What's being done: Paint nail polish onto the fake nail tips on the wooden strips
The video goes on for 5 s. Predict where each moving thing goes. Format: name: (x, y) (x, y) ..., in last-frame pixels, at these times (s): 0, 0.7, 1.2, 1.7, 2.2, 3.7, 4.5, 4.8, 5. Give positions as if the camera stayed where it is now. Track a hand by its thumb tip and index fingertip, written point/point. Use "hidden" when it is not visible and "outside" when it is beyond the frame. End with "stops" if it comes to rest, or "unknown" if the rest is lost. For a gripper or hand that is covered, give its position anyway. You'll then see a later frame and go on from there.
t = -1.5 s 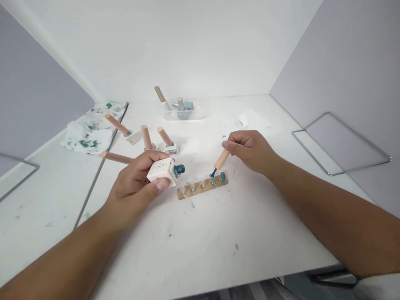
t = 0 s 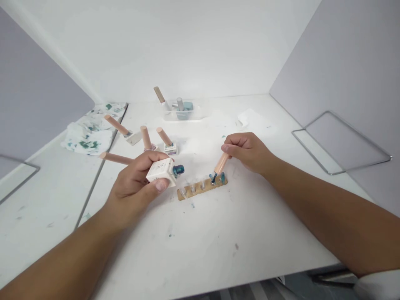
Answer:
white square bottle of teal nail polish: (162, 172) (165, 172) (168, 174) (172, 177) (169, 173) (166, 167) stops
peach polish cap with teal brush: (221, 163) (221, 149) (217, 156) (206, 168) (230, 162) (226, 183) stops
left hand: (165, 179)/(169, 164) (168, 180)/(173, 168) (172, 180)/(177, 172) (178, 184)/(181, 175) (172, 178)/(177, 169) (170, 173)/(174, 164) stops
right hand: (221, 147)/(233, 156) (235, 135)/(234, 148) (231, 149)/(226, 154) (217, 164)/(214, 167) (245, 158)/(242, 163) (235, 183)/(237, 191) (236, 184)/(239, 188) (239, 180)/(245, 188) (236, 181)/(241, 187)

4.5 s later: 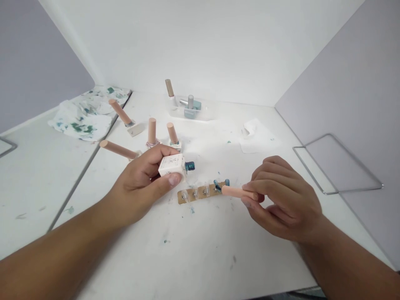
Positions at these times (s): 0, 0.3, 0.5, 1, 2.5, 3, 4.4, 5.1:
peach polish cap with teal brush: (239, 193) (240, 192) (238, 191) (240, 193) (240, 194) (233, 179) (243, 197) (243, 188)
right hand: (246, 193)/(250, 199) (250, 191)/(257, 200) (247, 191)/(251, 198) (247, 190)/(254, 198) (248, 190)/(253, 199) (244, 176)/(245, 183) (253, 192)/(260, 201) (254, 187)/(257, 191)

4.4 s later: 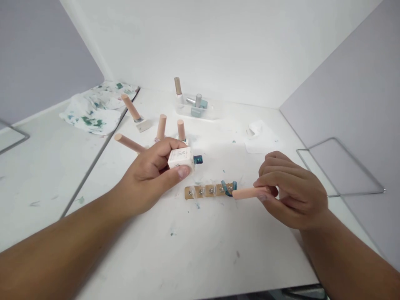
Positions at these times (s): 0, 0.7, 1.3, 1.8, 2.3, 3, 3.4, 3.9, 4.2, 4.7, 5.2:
white square bottle of teal nail polish: (181, 159) (181, 159) (181, 159) (181, 158) (185, 165) (190, 171) (193, 175) (195, 179) (188, 173) (182, 164) (181, 163)
peach polish cap with teal brush: (249, 193) (249, 186) (246, 182) (251, 196) (250, 168) (246, 170) (240, 174) (235, 177) (244, 160) (230, 167) (228, 168)
left hand: (187, 166)/(188, 158) (188, 165)/(189, 158) (186, 166)/(189, 157) (186, 165)/(189, 158) (191, 173)/(194, 165) (197, 179)/(199, 171) (200, 184)/(201, 174) (199, 190)/(201, 178) (194, 178)/(196, 168) (183, 173)/(190, 158) (183, 171)/(188, 155)
right hand: (259, 189)/(266, 198) (260, 184)/(263, 188) (257, 182)/(259, 186) (261, 193)/(264, 199) (265, 165)/(257, 162) (260, 170)/(254, 162) (251, 178)/(249, 166) (250, 177)/(243, 172) (254, 148)/(246, 153) (233, 155)/(228, 161) (233, 156)/(228, 161)

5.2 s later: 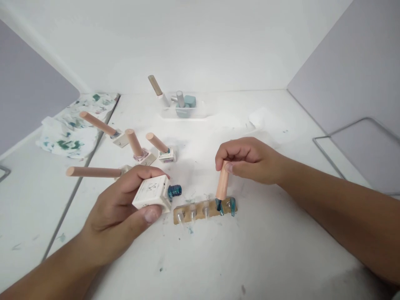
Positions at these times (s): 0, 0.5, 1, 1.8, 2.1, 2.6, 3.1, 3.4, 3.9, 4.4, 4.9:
peach polish cap with teal brush: (223, 182) (226, 182) (227, 174) (226, 171) (225, 190) (224, 174) (225, 187) (225, 173) (226, 184) (229, 183) (228, 177)
right hand: (227, 166)/(222, 173) (228, 165)/(225, 172) (230, 161)/(225, 167) (231, 158)/(227, 163) (231, 175)/(224, 182) (229, 161)/(225, 167) (232, 172)/(226, 179) (230, 160)/(227, 166) (231, 169)/(224, 176) (231, 166)/(226, 174) (232, 162)/(227, 170)

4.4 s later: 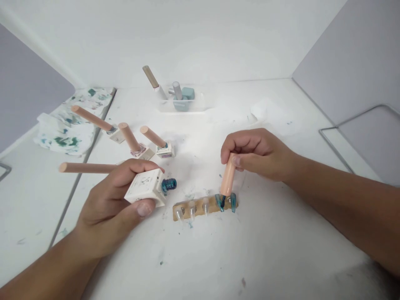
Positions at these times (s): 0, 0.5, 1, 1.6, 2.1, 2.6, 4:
white square bottle of teal nail polish: (147, 187) (147, 187) (148, 187) (152, 193) (158, 194) (163, 194) (152, 188)
peach polish cap with teal brush: (229, 176) (228, 170) (227, 159) (217, 162) (211, 169) (206, 180) (232, 170)
left hand: (149, 199)/(157, 176) (149, 197)/(158, 174) (150, 199)/(159, 175) (160, 204)/(162, 187) (167, 205)/(168, 187) (170, 208)/(171, 189) (148, 188)/(172, 178)
right hand: (231, 159)/(226, 167) (232, 155)/(227, 163) (231, 147)/(229, 150) (234, 151)/(225, 153) (227, 164)/(219, 163) (223, 179)/(214, 175) (237, 157)/(234, 160)

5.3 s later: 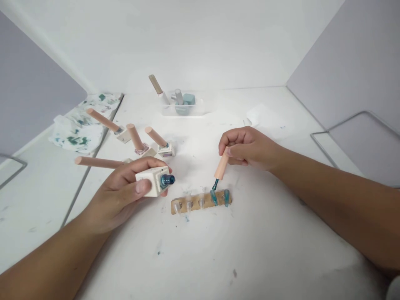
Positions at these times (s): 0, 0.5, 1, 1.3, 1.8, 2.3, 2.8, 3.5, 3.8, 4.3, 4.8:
peach polish cap with teal brush: (223, 164) (222, 167) (220, 167) (219, 168) (221, 164) (218, 170) (221, 164) (223, 168) (225, 163) (212, 161) (209, 163)
left hand: (149, 182)/(168, 172) (151, 182)/(168, 171) (149, 182)/(168, 171) (148, 183)/(168, 171) (149, 183)/(168, 173) (152, 185)/(169, 175) (150, 186)/(168, 174) (149, 186)/(169, 174) (151, 186)/(167, 173) (154, 195)/(161, 176) (162, 195)/(165, 179)

